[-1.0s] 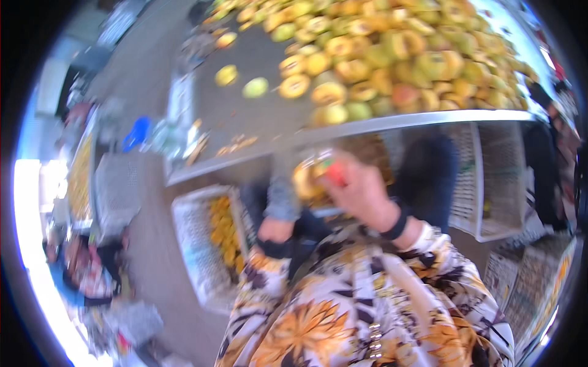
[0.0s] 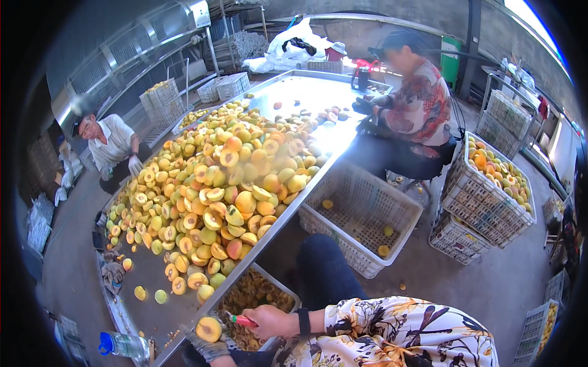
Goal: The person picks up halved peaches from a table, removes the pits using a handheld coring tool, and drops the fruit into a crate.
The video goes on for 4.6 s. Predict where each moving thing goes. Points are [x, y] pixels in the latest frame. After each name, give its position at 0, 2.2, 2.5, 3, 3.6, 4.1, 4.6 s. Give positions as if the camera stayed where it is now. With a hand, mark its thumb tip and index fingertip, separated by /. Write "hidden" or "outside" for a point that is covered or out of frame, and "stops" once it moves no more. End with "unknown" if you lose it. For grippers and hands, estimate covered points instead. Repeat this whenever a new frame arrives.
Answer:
yellow peach half: [209, 328] [228, 307] [232, 314] [227, 312] [231, 320] [233, 317] [223, 316]
left hand: [180, 322]/[202, 313] [207, 300]/[218, 295] [214, 295]/[224, 295] [214, 302]/[217, 298] [221, 307]/[231, 307] [217, 304]/[231, 303] [201, 305]/[216, 301]
right hand: [250, 327]/[250, 321] [252, 319]/[254, 311] [258, 329]/[256, 322] [252, 329]/[248, 322] [254, 340]/[251, 338] [253, 343]/[248, 339] [241, 333]/[233, 330]

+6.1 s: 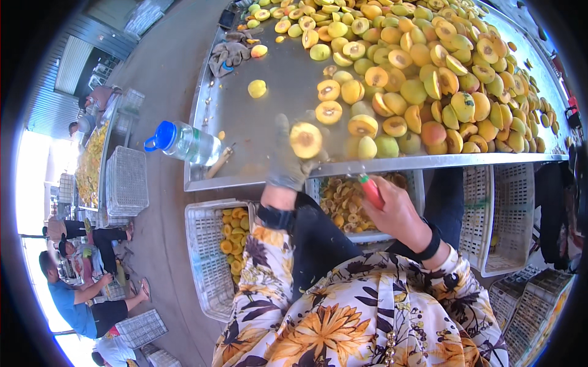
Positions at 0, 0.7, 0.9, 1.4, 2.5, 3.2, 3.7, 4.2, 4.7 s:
red-handled coring tool: [369, 188] [367, 210] [369, 205] [360, 213] [377, 223] [403, 192] [383, 176] [374, 199] [373, 210]
green-skinned peach half: [305, 140] [354, 189] [353, 185] [354, 191] hidden hidden hidden hidden hidden
yellow peach half: [328, 112] [328, 112] [328, 112] [328, 112] [328, 112] [346, 132] [360, 173] [366, 178] [364, 190]
left hand: [280, 114]/[313, 117] [344, 151]/[361, 165] [344, 150]/[367, 165] [349, 161]/[358, 172] [264, 194]/[256, 185] [352, 141]/[349, 108] [334, 157]/[359, 157] [349, 160]/[361, 155] [358, 162]/[370, 164]
right hand: [367, 199]/[369, 177] [370, 217]/[373, 207] [371, 219]/[373, 207] [362, 230]/[361, 224] [382, 224]/[382, 219] [390, 204]/[397, 181] [369, 183]/[369, 176] [366, 208]/[375, 203] [370, 222]/[372, 218]

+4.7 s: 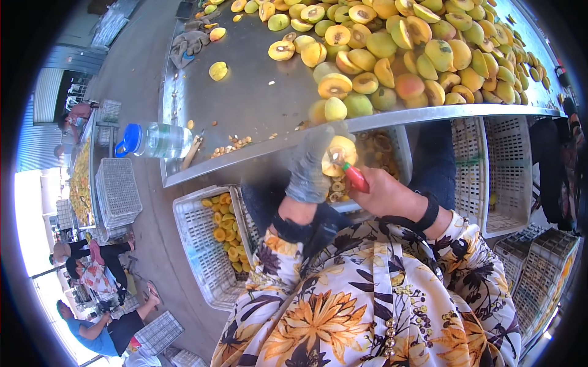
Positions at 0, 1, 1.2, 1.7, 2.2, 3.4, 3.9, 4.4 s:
red-handled coring tool: [354, 176] [358, 173] [390, 164] [370, 171] [400, 146] [349, 172] [347, 169] [347, 182]
pale yellow-green peach half: [334, 109] [334, 109] [334, 109] [334, 109] [325, 106] [331, 146] [331, 145] [335, 158]
left hand: [326, 126]/[342, 127] [328, 106]/[353, 122] [317, 112]/[330, 116] [243, 158]/[228, 149] [333, 114]/[320, 99] [303, 117]/[328, 119] [301, 113]/[335, 120] [321, 114]/[344, 136]
right hand: [351, 190]/[353, 184] [359, 201]/[346, 194] [382, 193]/[373, 187] [372, 181]/[373, 168] [383, 155]/[383, 149] [346, 181]/[352, 171] [350, 183]/[353, 170] [350, 192]/[351, 183]

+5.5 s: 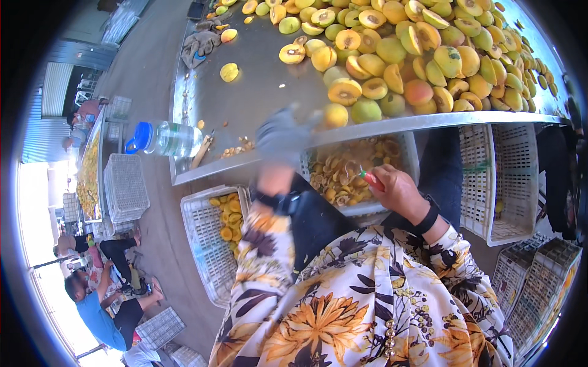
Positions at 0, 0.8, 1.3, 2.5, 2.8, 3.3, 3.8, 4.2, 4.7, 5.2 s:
red-handled coring tool: [370, 180] [357, 163] [357, 176] [356, 157] [344, 163] [361, 177] [361, 186] [360, 181] [353, 190] [382, 178]
yellow peach half: [334, 116] [331, 137] [345, 152] [333, 155] [337, 164] [330, 153] [350, 160] [352, 161] [348, 171] [326, 156]
left hand: [312, 120]/[291, 109] [300, 114]/[324, 115] [337, 130]/[342, 125] [305, 125]/[334, 123] [329, 142]/[329, 133] [297, 121]/[329, 125] [329, 126]/[350, 136] [336, 130]/[351, 133] [343, 140]/[355, 146] [296, 127]/[317, 131]
right hand: [374, 185]/[375, 175] [350, 172]/[362, 163] [356, 186]/[359, 177] [353, 160]/[351, 138] [351, 167]/[349, 154] [350, 188]/[367, 171] [359, 192]/[364, 184] [356, 196]/[356, 192] [354, 210]/[351, 209] [375, 209]/[365, 204]

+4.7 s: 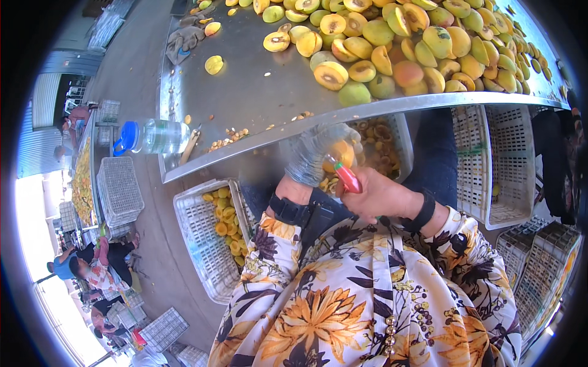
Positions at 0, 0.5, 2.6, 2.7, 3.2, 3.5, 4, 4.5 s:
red-handled coring tool: [345, 175] [375, 160] [381, 141] [375, 145] [364, 167] [357, 179] [352, 171] [361, 163]
yellow peach half: [339, 155] [316, 141] hidden hidden hidden hidden hidden hidden
large yellow peach half: [331, 75] [331, 75] [352, 149] [348, 150] [342, 150] [343, 160] [340, 148] [346, 142]
left hand: [332, 124]/[345, 130] [283, 113]/[305, 116] [315, 123]/[344, 120] [314, 121]/[343, 120] [300, 118]/[330, 118] [338, 124]/[350, 132] [331, 124]/[337, 121] [339, 136]/[327, 119]
right hand: [348, 196]/[344, 195] [369, 193]/[358, 188] [361, 151]/[362, 137] [355, 153]/[361, 137] [362, 175]/[369, 165] [360, 188]/[363, 178] [352, 179]/[355, 169] [362, 170]/[368, 165]

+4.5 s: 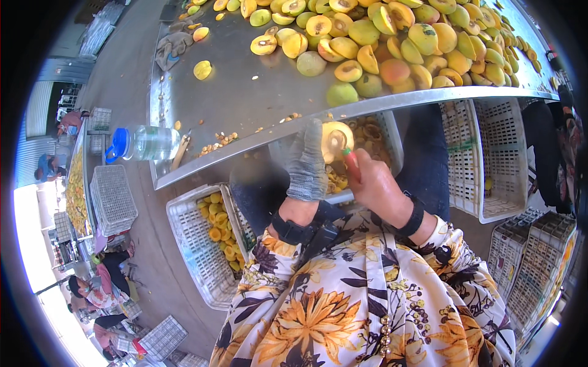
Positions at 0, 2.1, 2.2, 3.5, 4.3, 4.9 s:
red-handled coring tool: [351, 162] [336, 180] [336, 179] [329, 184] [356, 178] [380, 170]
large yellow peach half: [335, 141] [324, 160] [325, 159] [321, 165] [235, 185] hidden
small yellow peach half: [348, 71] [348, 71] [348, 71] [348, 71] [348, 71] [348, 96]
left hand: [328, 136]/[316, 119] [326, 134]/[328, 132] [325, 133]/[326, 130] [312, 133]/[320, 132] [223, 172]/[221, 160] [366, 75]/[345, 59]
right hand: [352, 169]/[358, 163] [341, 193]/[339, 180] [340, 193]/[339, 180] [330, 210]/[324, 206] [360, 183]/[363, 178] [378, 173]/[380, 166]

